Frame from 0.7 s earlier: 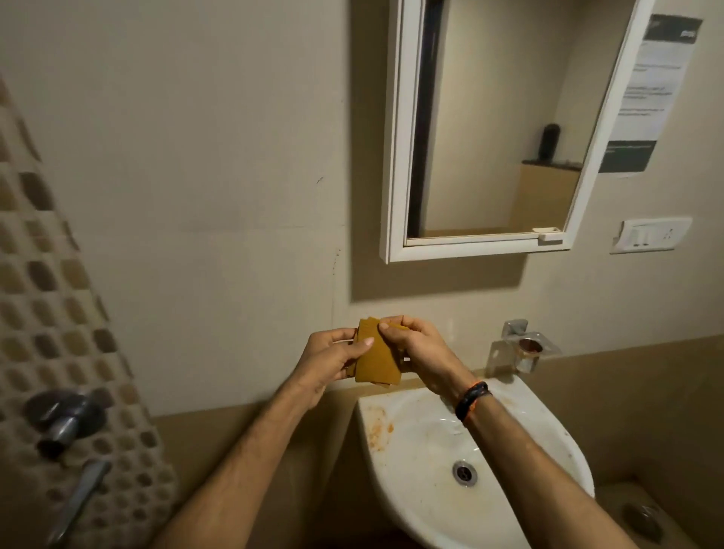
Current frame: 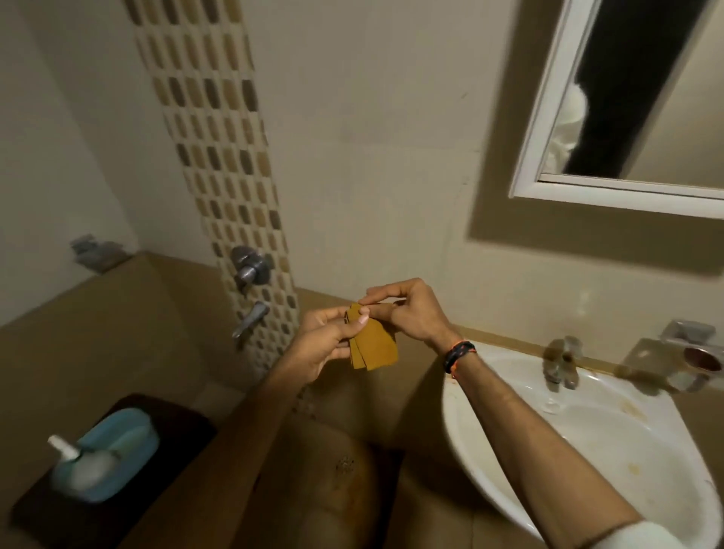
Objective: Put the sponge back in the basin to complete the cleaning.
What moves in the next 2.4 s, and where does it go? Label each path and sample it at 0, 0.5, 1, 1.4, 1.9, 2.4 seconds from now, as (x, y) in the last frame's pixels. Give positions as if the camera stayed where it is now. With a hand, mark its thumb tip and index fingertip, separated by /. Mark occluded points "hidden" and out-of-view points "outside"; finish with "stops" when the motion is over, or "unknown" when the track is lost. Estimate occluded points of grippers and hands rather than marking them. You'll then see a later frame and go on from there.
flat yellow sponge: (371, 340) (202, 357) (94, 379) (73, 398) (101, 416) (116, 434)
left hand: (369, 318)/(368, 316) (197, 350)/(195, 339) (81, 375)/(85, 375) (57, 401)/(51, 401) (64, 416)/(94, 412) (76, 439)/(103, 451)
right hand: (362, 309)/(361, 301) (189, 328)/(191, 331) (91, 367)/(95, 363) (90, 384)/(81, 382) (115, 406)/(106, 409) (108, 411)/(97, 431)

